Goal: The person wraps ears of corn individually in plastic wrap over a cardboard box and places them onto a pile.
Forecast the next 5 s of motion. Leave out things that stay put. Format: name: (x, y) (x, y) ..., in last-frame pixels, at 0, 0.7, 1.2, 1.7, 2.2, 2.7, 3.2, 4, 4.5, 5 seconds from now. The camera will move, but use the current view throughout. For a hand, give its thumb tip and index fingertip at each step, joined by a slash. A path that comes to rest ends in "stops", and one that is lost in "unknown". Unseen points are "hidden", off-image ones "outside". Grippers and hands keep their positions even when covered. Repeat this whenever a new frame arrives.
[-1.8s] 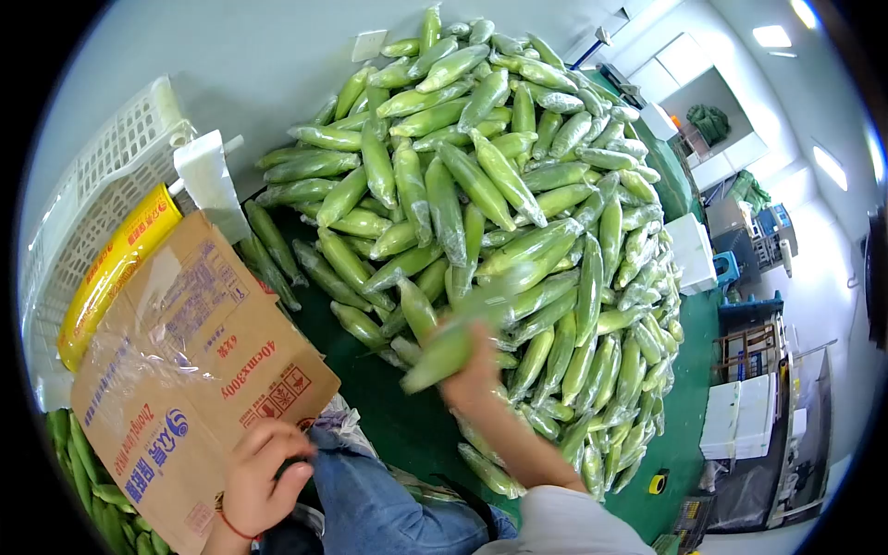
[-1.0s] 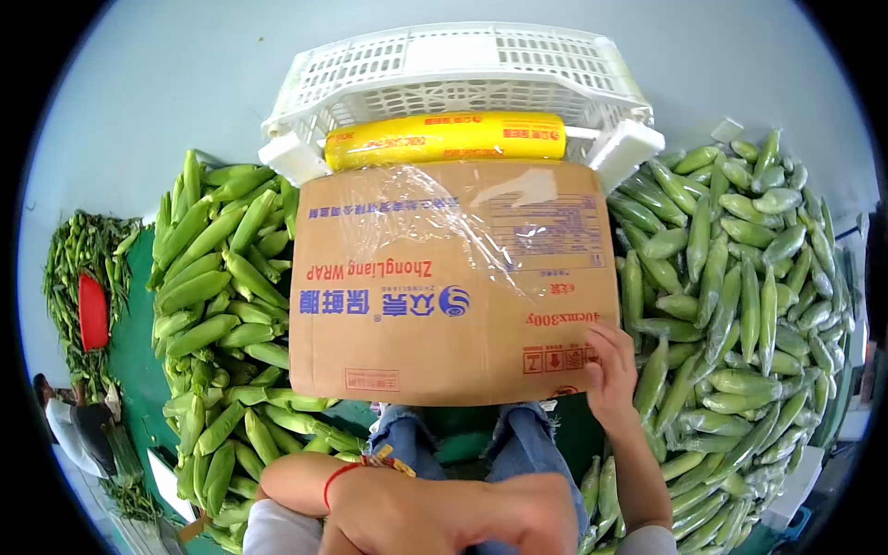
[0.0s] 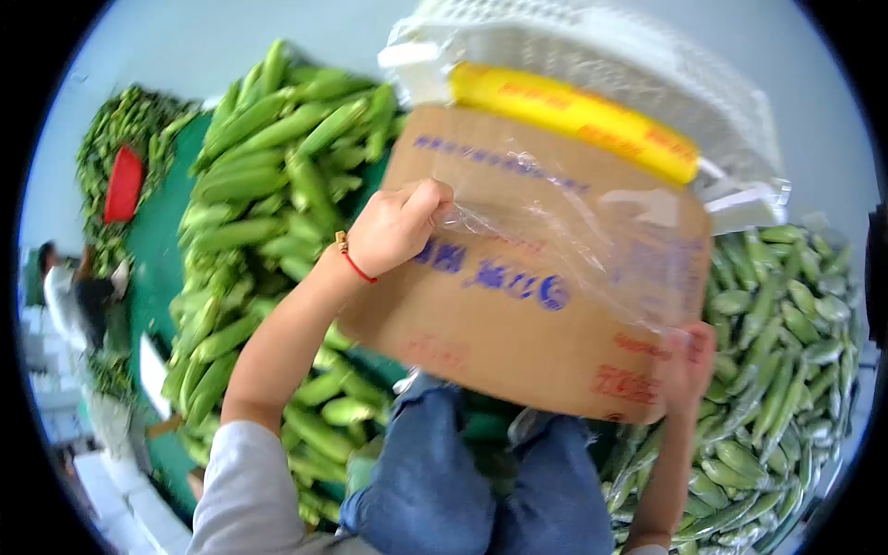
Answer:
green ear of corn: hidden (371, 385) (425, 292) (533, 322) (546, 312) (564, 254) (556, 394) (573, 368) (697, 381) hidden
left hand: (434, 208)/(438, 209) (376, 383)/(363, 392) (402, 345)/(386, 267) (506, 379)/(507, 326) (537, 270)/(527, 263) (558, 187)/(569, 140) (583, 227)/(588, 159) (472, 288)/(502, 294) (605, 416)/(639, 358) (481, 316)/(504, 274)
right hand: (677, 335)/(678, 332) (626, 395)/(623, 395) (621, 403)/(621, 400) (571, 337)/(594, 307) (580, 304)/(595, 302) (552, 292)/(569, 234) (578, 426)/(576, 375) (638, 406)/(662, 379) (669, 400)/(688, 363) (776, 484)/(776, 475)

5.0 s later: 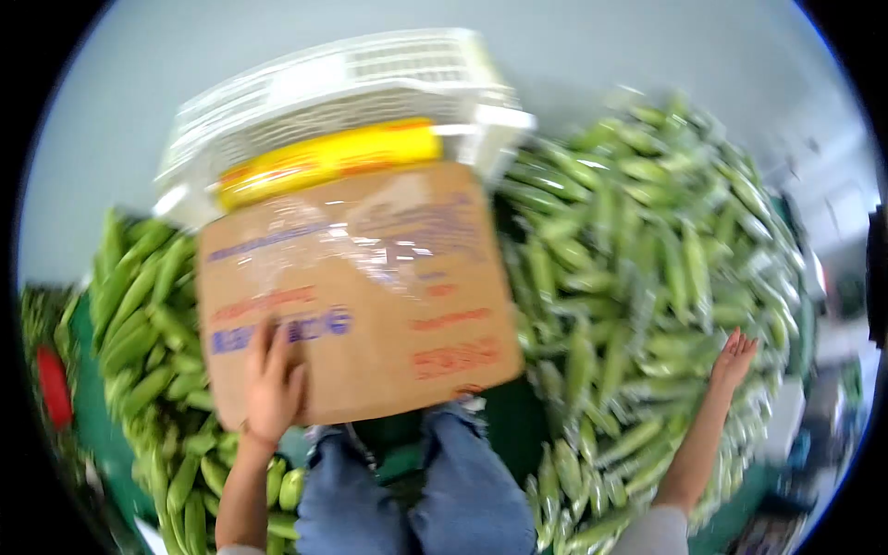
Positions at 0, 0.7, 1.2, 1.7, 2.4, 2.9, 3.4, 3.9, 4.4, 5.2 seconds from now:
green ear of corn: hidden hidden (261, 467) (324, 359) (329, 335) (309, 316) (367, 446) (327, 362) (394, 397) (776, 410)
left hand: (295, 367)/(286, 328) (256, 440)/(253, 437) (276, 477)/(247, 459) (347, 377)/(354, 340) (304, 311)/(294, 308) (305, 268)/(286, 221) (298, 276)/(293, 246) (264, 283)/(272, 266) (302, 387)/(327, 388) (284, 408)/(278, 370)
right hand: (738, 338)/(734, 330) (481, 367)/(481, 369) (465, 379)/(466, 377) (454, 396)/(455, 392) (344, 329)/(366, 313) (330, 352)/(311, 306) (398, 456)/(395, 416) (369, 348)/(318, 378) (455, 348)/(426, 321) (770, 410)/(765, 412)

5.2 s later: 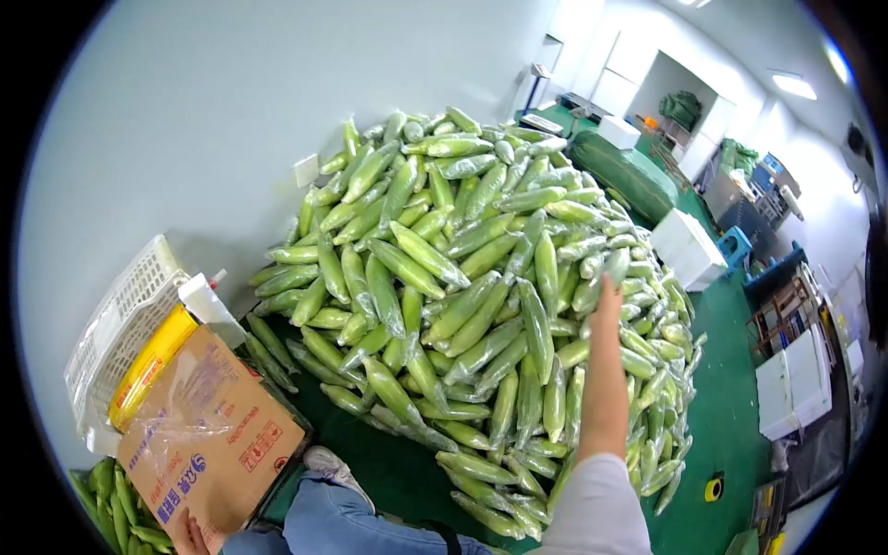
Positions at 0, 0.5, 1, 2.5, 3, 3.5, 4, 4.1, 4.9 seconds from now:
green ear of corn: hidden hidden hidden hidden (182, 512) outside outside outside hidden
left hand: (197, 525)/(183, 504) outside outside outside (203, 516)/(201, 520) outside outside outside unknown
right hand: (602, 278)/(608, 282) (303, 479)/(318, 480) (259, 460)/(273, 458) (349, 534)/(361, 533) (254, 417)/(254, 412) (155, 406)/(162, 388) (197, 474)/(193, 449) (201, 478)/(195, 454) (414, 544)/(403, 531)

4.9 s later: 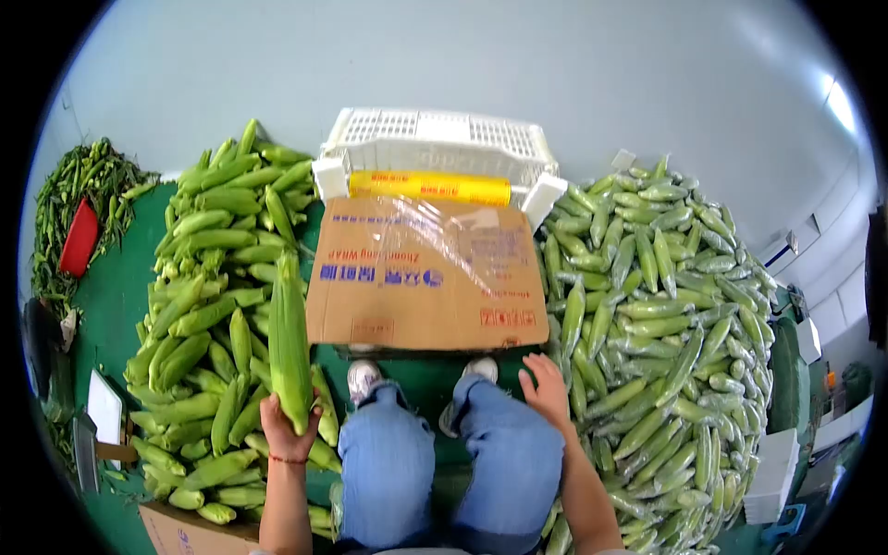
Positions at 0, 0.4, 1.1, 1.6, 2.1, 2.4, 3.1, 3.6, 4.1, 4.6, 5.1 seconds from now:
green ear of corn: (290, 340) (343, 225) (413, 213) (401, 244) (366, 285) (462, 274) (436, 258) (431, 248) (430, 324) (405, 242) (516, 278)
left hand: (268, 389)/(290, 372) (321, 282)/(338, 272) (390, 256)/(389, 227) (369, 301)/(364, 264) (345, 344)/(329, 299) (422, 304)/(440, 269) (412, 238)/(407, 243) (420, 242)/(410, 213) (423, 242)/(422, 218) (389, 238)/(386, 233) (402, 321)/(416, 338)
right hand: (522, 374)/(525, 360) (438, 232)/(442, 215) (476, 264)/(477, 249) (517, 270)/(515, 274) (504, 339)/(505, 339) (516, 331)/(520, 330) (445, 270)/(452, 262) (433, 295)/(438, 262) (455, 369)/(451, 342) (428, 298)/(401, 315) (541, 231)/(530, 222)

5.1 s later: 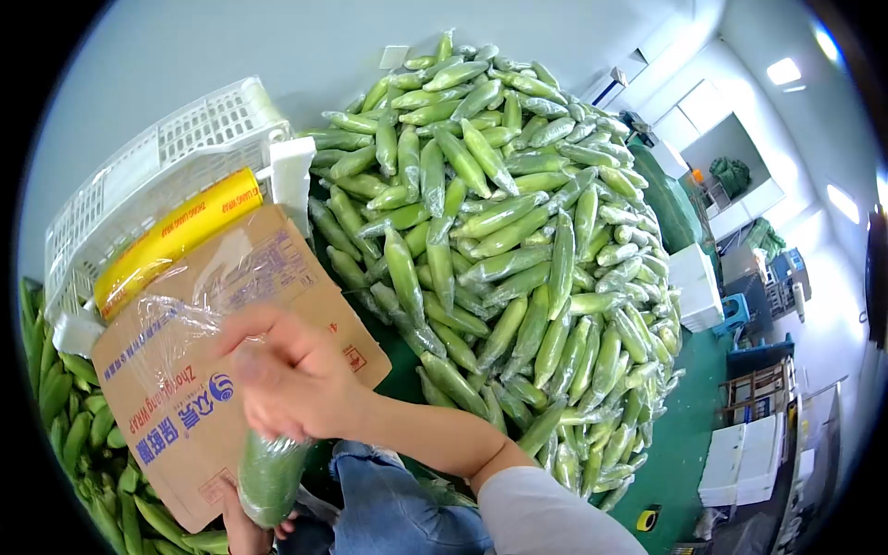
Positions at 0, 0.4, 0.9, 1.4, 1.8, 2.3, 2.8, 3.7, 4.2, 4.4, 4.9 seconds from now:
green ear of corn: (273, 458) (462, 336) hidden hidden hidden hidden hidden hidden hidden hidden hidden
green ear of corn: hidden hidden hidden outside outside (161, 524) (173, 442) (151, 407) (158, 481) hidden (98, 472)
left hand: (227, 476)/(255, 467) (392, 437)/(402, 379) (181, 418)/(156, 391) (228, 525)/(222, 519) outside (245, 464)/(207, 426) (232, 486)/(217, 477) (191, 352)/(169, 304) (181, 408)/(158, 371) (142, 434)/(104, 388) (118, 440)/(137, 434)
right hand: (246, 359)/(219, 347) (467, 342)/(436, 337) (339, 300)/(336, 261) (352, 372)/(355, 375) (340, 389)/(344, 392) (341, 409)/(344, 405) (230, 400)/(231, 371) (223, 398)/(198, 358) (278, 462)/(280, 447) (213, 421)/(214, 481) (234, 430)/(199, 401)

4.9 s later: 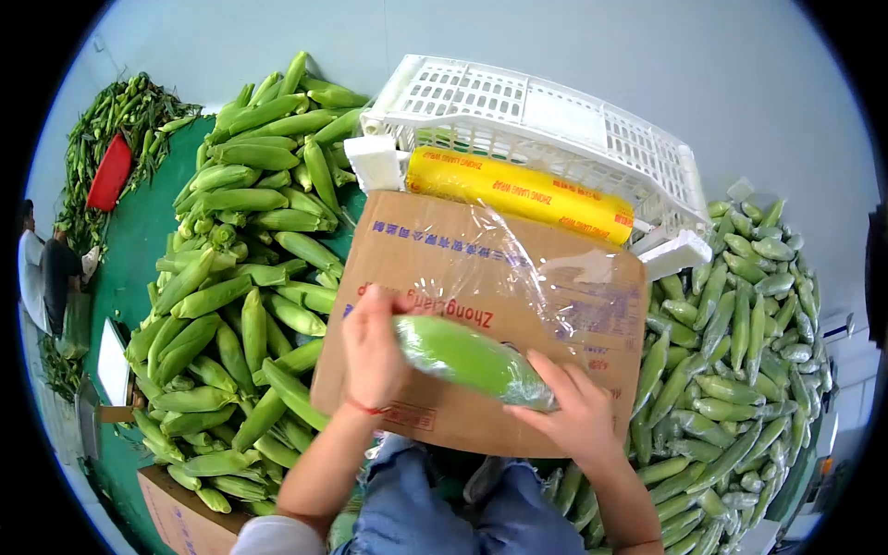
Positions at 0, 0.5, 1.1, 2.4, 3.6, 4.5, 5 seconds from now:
green ear of corn: (469, 361) (686, 427) (778, 491) hidden hidden hidden hidden
green ear of corn: (294, 394) hidden hidden (292, 391) (501, 367) (509, 323) (510, 485)
left hand: (377, 287)/(407, 304) (509, 479)/(493, 395) (403, 406)/(408, 366) (323, 404)/(300, 405) (425, 407)/(416, 371) (499, 274)/(505, 225) (504, 266)/(501, 241)
right hand: (526, 398)/(534, 357) (636, 376)/(657, 329) (772, 493)/(766, 486) (578, 431)/(573, 432) (520, 368)/(539, 347) (501, 362)/(517, 316) (521, 505)/(521, 446)

